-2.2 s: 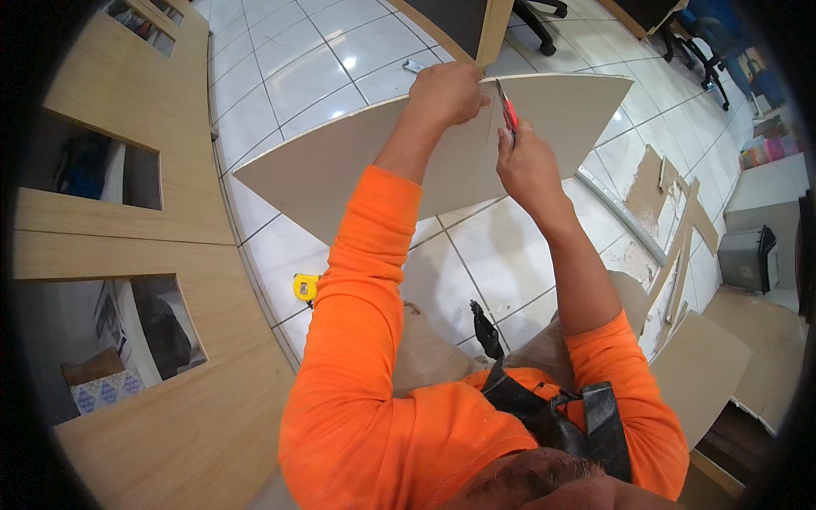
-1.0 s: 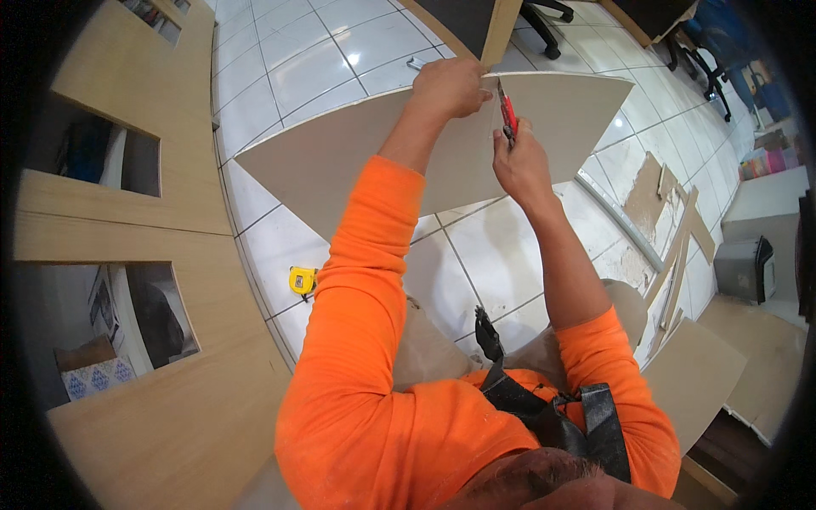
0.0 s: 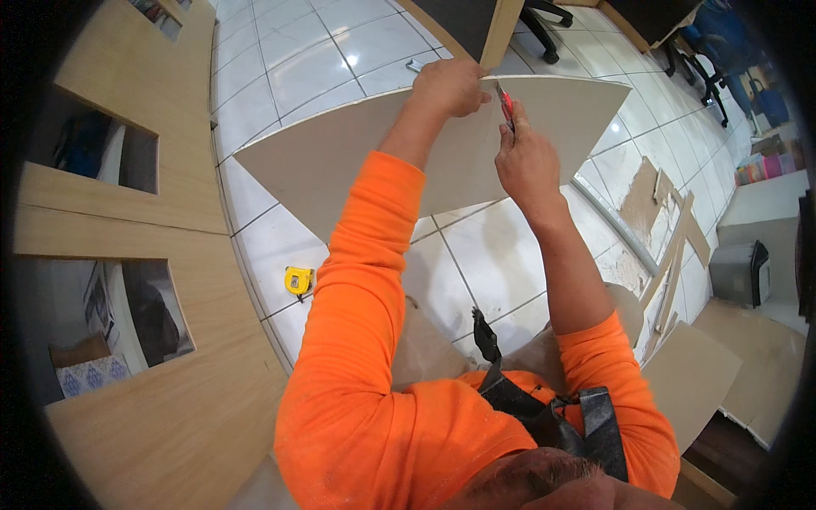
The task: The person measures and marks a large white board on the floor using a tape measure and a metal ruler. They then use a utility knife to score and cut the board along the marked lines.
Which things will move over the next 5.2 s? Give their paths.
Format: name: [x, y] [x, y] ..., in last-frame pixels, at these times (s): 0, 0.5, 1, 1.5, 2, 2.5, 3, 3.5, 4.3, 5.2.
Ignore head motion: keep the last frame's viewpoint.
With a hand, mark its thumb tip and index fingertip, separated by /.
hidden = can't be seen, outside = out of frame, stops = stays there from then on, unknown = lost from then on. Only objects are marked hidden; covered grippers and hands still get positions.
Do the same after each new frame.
large white drywall board: [440, 154] [439, 155] [438, 154] [441, 150] [439, 152] [437, 153] [436, 161] [436, 186] [452, 226] [468, 242]
red utility knife: [506, 106] [507, 108] [502, 111] [502, 135] [504, 122] [502, 118] [500, 122] [493, 140] [500, 178] [524, 200]
left hand: [484, 97]/[473, 84] [486, 99]/[473, 83] [485, 97]/[472, 80] [483, 95]/[467, 81] [482, 93]/[466, 81] [484, 96]/[471, 81] [482, 99]/[467, 84] [474, 120]/[460, 102] [503, 150]/[478, 152] [532, 169]/[505, 164]
right hand: [506, 128]/[517, 105] [504, 131]/[517, 105] [498, 134]/[512, 106] [495, 158]/[513, 131] [499, 146]/[515, 119] [497, 143]/[512, 115] [496, 143]/[509, 117] [487, 162]/[498, 136] [499, 197]/[511, 178] [517, 214]/[528, 203]

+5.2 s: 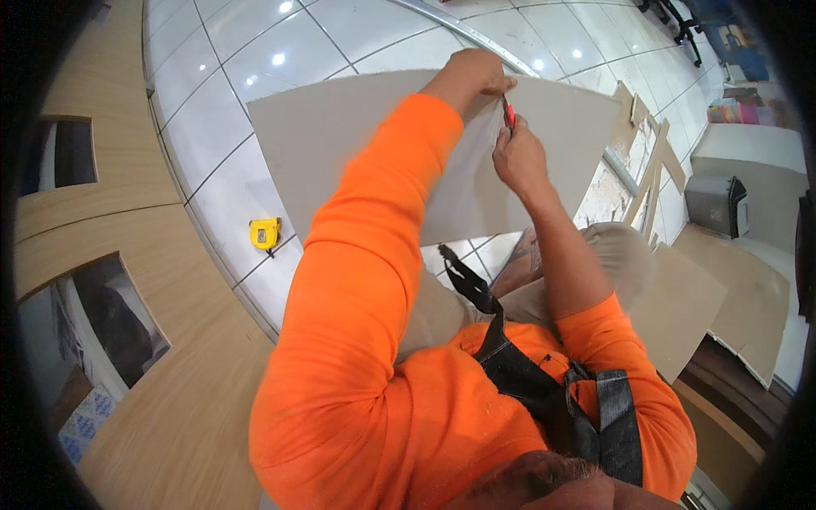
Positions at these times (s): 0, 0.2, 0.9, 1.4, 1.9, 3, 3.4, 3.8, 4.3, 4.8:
red utility knife: [509, 115] [503, 120] [493, 118] [495, 117] [495, 117] [495, 106] [494, 110] [491, 119] stops
left hand: [513, 83]/[481, 79] [511, 83]/[479, 80] [495, 81]/[468, 77] stops
right hand: [503, 129]/[512, 118] [495, 136]/[511, 119] [493, 133]/[502, 119] [493, 132]/[504, 118] [493, 132]/[505, 118] [494, 119]/[499, 113] [493, 126]/[500, 118] [489, 138]/[499, 125] stops

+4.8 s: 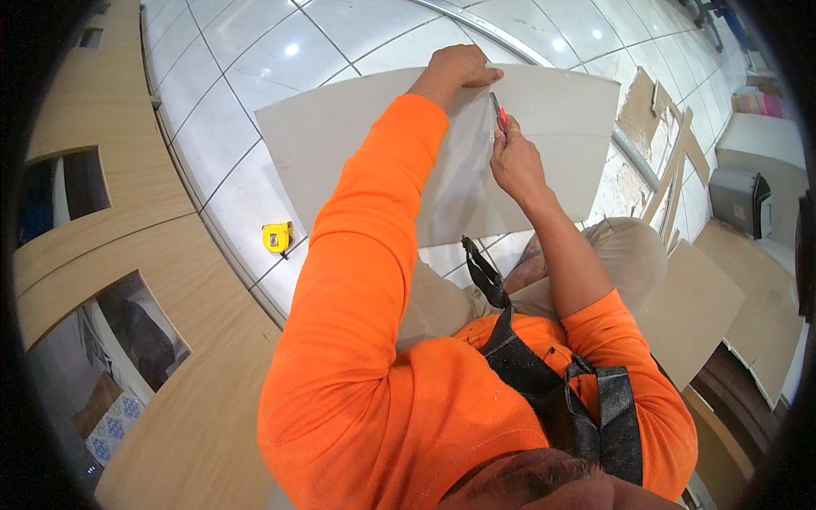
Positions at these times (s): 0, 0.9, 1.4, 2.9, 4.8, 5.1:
large white drywall board: [445, 156] [449, 155] [449, 155] [445, 166] [447, 176] [447, 169]
red utility knife: [501, 117] [496, 130] [495, 137] [523, 143] [628, 149] [538, 137]
left hand: [501, 77]/[477, 63] [499, 81]/[478, 63] [496, 82]/[475, 66] [492, 84]/[478, 81] [482, 87]/[472, 85] [489, 85]/[479, 79]
right hand: [499, 135]/[510, 120] [497, 149]/[507, 133] [494, 152]/[503, 143] [549, 158]/[535, 144] [646, 162]/[634, 146] [560, 146]/[546, 131]

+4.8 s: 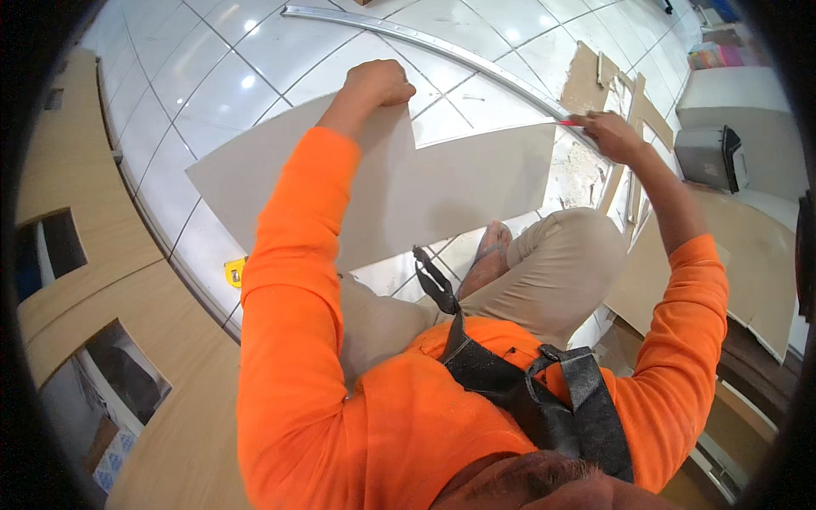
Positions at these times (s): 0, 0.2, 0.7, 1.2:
red utility knife: [570, 122] [466, 129] [472, 129] [546, 119]
right hand: [591, 132]/[575, 118] [490, 133]/[473, 120] [494, 133]/[474, 122] [565, 124]/[550, 112]

